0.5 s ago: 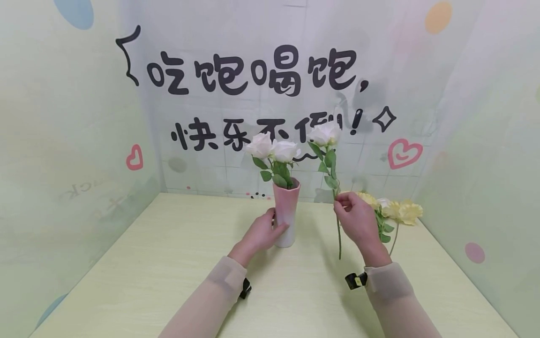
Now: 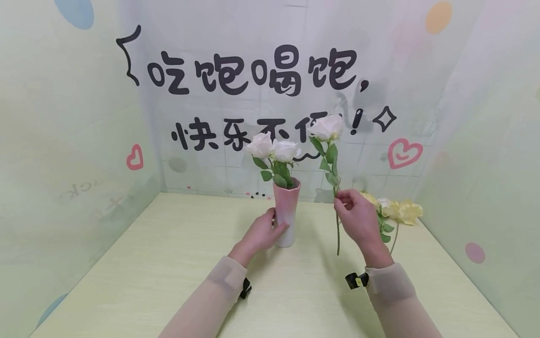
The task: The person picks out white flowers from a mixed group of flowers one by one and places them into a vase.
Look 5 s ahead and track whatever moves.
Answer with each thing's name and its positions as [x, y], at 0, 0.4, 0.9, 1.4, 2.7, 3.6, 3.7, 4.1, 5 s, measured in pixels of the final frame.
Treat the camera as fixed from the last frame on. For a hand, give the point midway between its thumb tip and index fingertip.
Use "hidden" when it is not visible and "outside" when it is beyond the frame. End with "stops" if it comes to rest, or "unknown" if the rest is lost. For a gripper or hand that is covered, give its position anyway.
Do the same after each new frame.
pinkish-white rose with curved stem: [332, 167] [333, 166] [335, 162] [342, 156] [349, 141] [376, 112] [381, 114] [371, 111] [312, 130]
right hand: [328, 199] [328, 198] [328, 196] [331, 193] [330, 176] [333, 148] [333, 147] [323, 148] [294, 162]

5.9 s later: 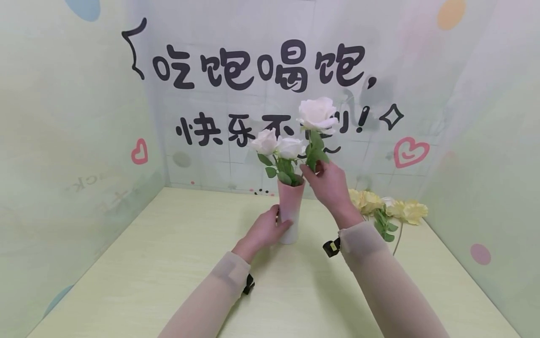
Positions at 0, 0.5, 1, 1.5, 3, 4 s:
pinkish-white rose with curved stem: [314, 148] [304, 155] stops
right hand: [297, 167] [293, 173] [298, 178] [312, 195] [368, 214] [378, 248]

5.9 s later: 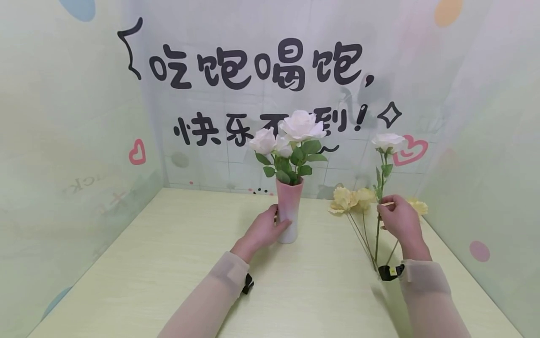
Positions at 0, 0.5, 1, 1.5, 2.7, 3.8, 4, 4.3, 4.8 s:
white rose with straight stem: [381, 186] [374, 178] [372, 171] [367, 167] [347, 165] [348, 164] [348, 162] [351, 159] [358, 141]
right hand: [371, 203] [365, 199] [361, 195] [356, 194] [338, 196] [336, 196] [336, 195] [337, 193] [335, 178]

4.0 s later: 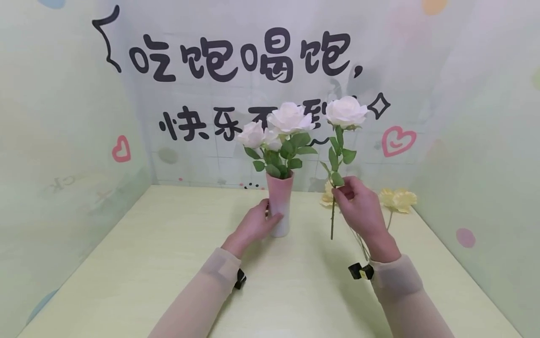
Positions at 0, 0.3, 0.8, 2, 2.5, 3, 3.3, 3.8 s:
white rose with straight stem: [337, 155] [341, 151] [348, 133] [331, 114] [283, 141] [276, 162] [277, 163] hidden
right hand: [326, 188] [327, 186] [325, 171] [295, 148] [273, 165] [275, 167] [274, 170] unknown

